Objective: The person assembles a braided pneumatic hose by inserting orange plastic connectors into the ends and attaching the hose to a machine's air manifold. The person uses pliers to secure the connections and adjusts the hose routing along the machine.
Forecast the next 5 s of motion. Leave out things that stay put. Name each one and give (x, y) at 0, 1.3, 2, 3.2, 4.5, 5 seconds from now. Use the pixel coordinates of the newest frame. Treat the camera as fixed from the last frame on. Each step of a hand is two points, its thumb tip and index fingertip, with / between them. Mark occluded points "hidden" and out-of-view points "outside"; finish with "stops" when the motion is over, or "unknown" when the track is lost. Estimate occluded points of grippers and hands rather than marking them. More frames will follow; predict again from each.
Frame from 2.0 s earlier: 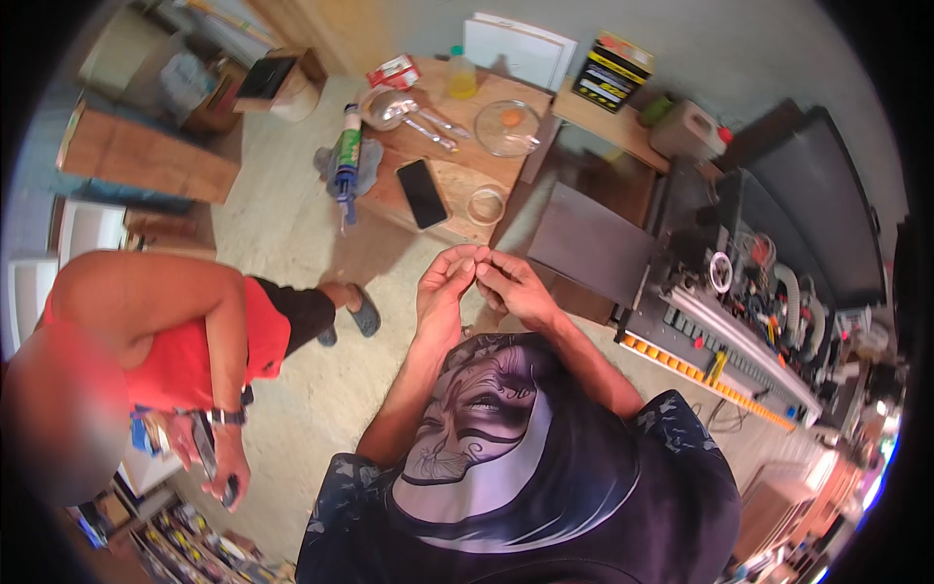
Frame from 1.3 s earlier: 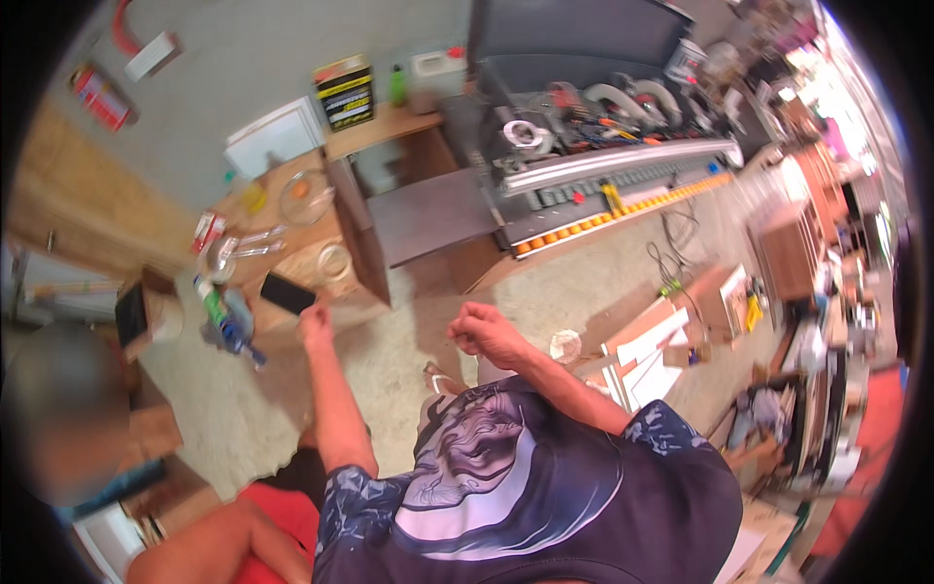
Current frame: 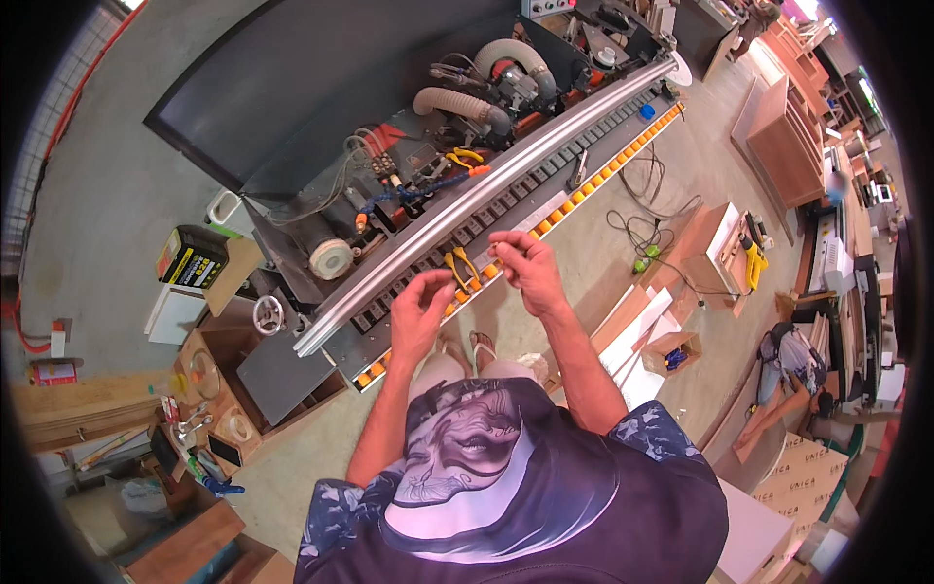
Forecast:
small brass nozzle fitting: (493, 248) (491, 175) stops
left hand: (450, 289)/(446, 276) (484, 179)/(480, 165) stops
right hand: (498, 245)/(492, 238) (495, 173)/(495, 174) stops

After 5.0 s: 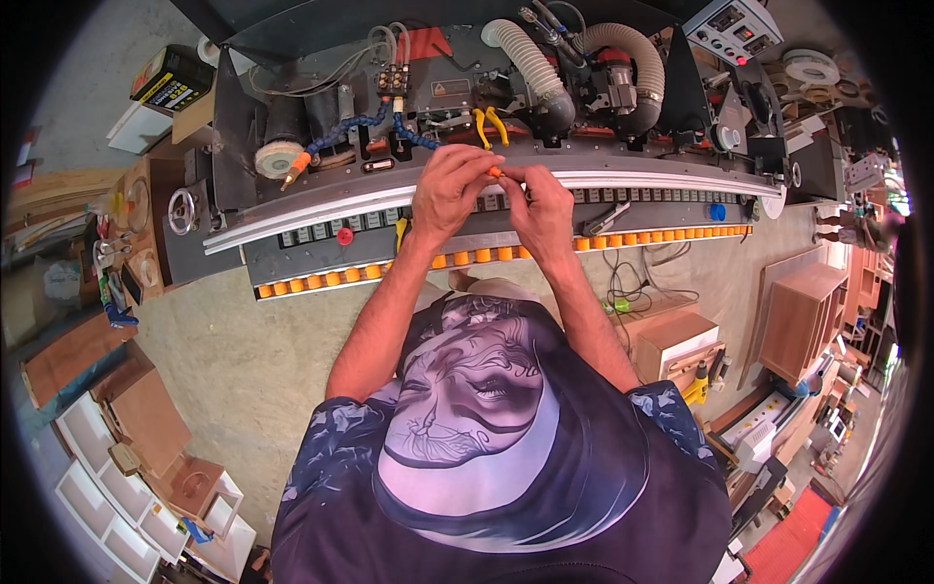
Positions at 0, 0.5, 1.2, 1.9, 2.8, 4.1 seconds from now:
right hand: (508, 180)/(509, 174) (509, 181)/(509, 176) (510, 179)/(510, 174) (518, 170)/(514, 174) (506, 178)/(506, 171) (483, 181)/(497, 176)

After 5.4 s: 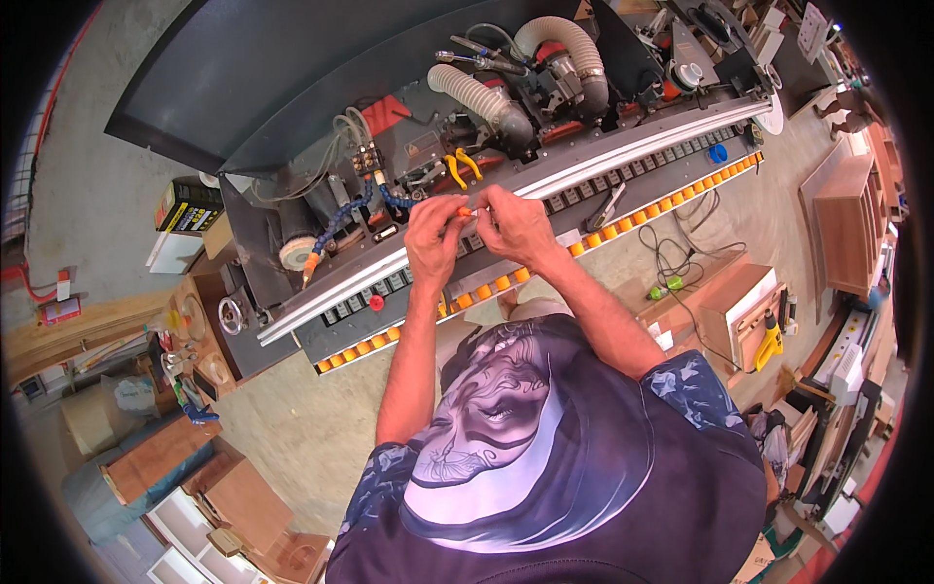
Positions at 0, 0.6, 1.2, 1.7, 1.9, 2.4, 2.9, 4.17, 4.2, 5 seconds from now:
blue segmented hose with orange connector: (401, 201) (399, 202) (400, 205) (417, 214) stops
small brass nozzle fitting: (476, 213) (495, 222) hidden hidden hidden (524, 233) stops
left hand: (461, 218)/(461, 200) (460, 220)/(458, 197) (461, 219)/(457, 196) (425, 242)/(416, 217) (411, 293)/(400, 280) (444, 347)/(436, 336) (402, 428)/(399, 422) (458, 369)/(454, 360) (468, 361)/(464, 353) (538, 269)/(539, 261)
right hand: (483, 213)/(487, 205) (502, 234)/(502, 230) (520, 245)/(508, 235) (527, 244)/(512, 230) (536, 241)/(522, 224) (523, 288)/(517, 278) (495, 353)/(502, 345) (551, 385)/(563, 384) (555, 388)/(567, 389) (558, 396)/(571, 400)

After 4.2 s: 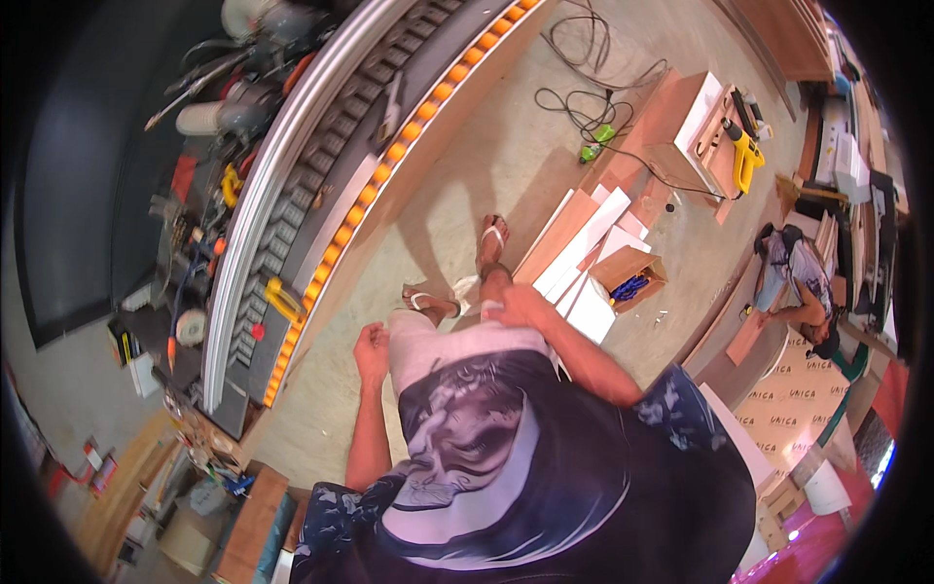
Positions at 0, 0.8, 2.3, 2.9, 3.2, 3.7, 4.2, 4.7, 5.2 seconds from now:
thin pale strip: hidden (474, 172) hidden (350, 260) (348, 248) (383, 131) (344, 168) (316, 191) (316, 191)
left hand: (384, 332)/(379, 325) (449, 192)/(448, 184) (367, 278)/(361, 258) (301, 316)/(309, 315) (291, 313)/(302, 322) (270, 346)/(263, 328) (253, 347)/(253, 330) (232, 333)/(241, 321) (229, 328)/(239, 321)
right hand: (486, 318)/(508, 310) (497, 324)/(514, 322) (466, 253)/(466, 228) (310, 248)/(311, 251) (341, 195)/(342, 197) (367, 153)/(384, 151) (345, 185)/(363, 185) (322, 269)/(333, 261) (327, 272)/(336, 261)

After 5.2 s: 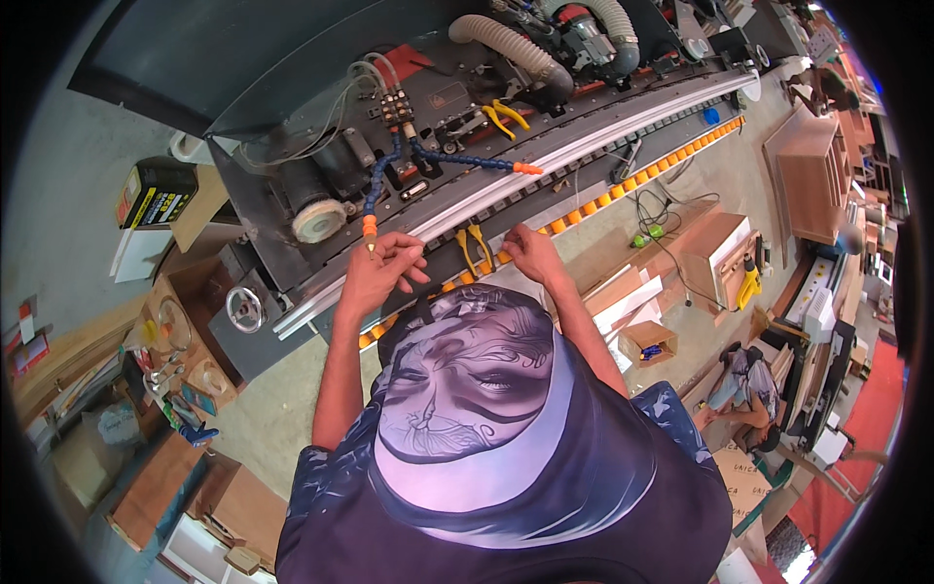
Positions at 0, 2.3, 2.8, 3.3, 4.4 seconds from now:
blue segmented hose with brass tip: (375, 190) (371, 195) (372, 192) (372, 192) (334, 189)
left hand: (416, 248)/(420, 247) (416, 244)/(417, 249) (362, 236)/(363, 234) (400, 114)/(364, 108) (368, 111)/(392, 114)

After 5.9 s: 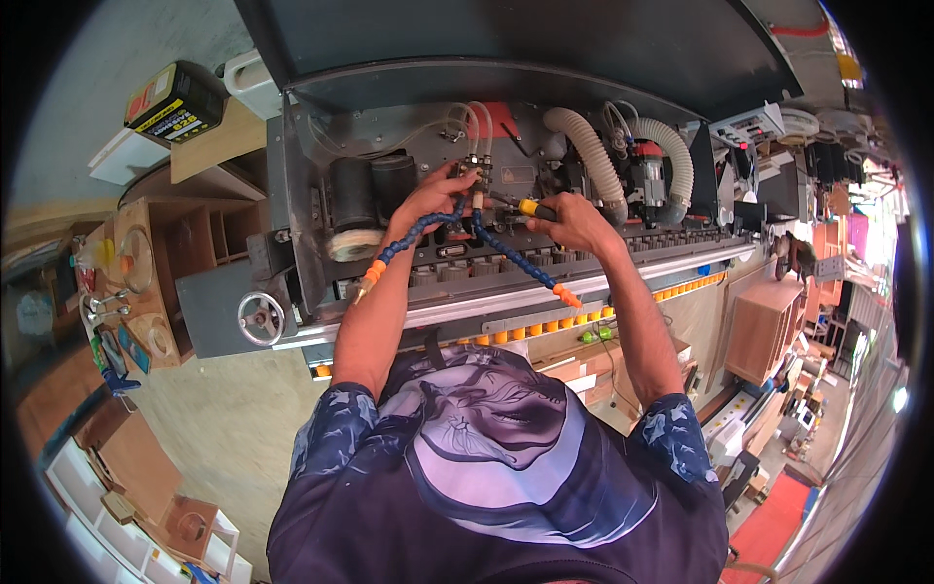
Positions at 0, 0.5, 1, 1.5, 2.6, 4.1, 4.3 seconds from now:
blue segmented hose with brass tip: (406, 241) (388, 225) (383, 219) (367, 215) (382, 218) (373, 214) (369, 213)
yellow and black pliers: (528, 207) (519, 199) (520, 197) (521, 199) (520, 311) (515, 319) (515, 319)
yellow-handled cutting pliers: (562, 229) (562, 229) (562, 229) (562, 229) (562, 229) (534, 216) (535, 206)
left hand: (472, 172)/(476, 169) (472, 166)/(479, 170) (466, 162)/(478, 169) (462, 159)/(480, 174) (446, 162)/(460, 171) (463, 156)/(476, 167) (462, 155)/(477, 168)
right hand: (531, 228)/(543, 220) (523, 216)/(533, 205) (529, 211)/(533, 190) (540, 222)/(527, 197) (537, 312)/(546, 305) (536, 233)/(539, 230) (540, 222)/(545, 221)

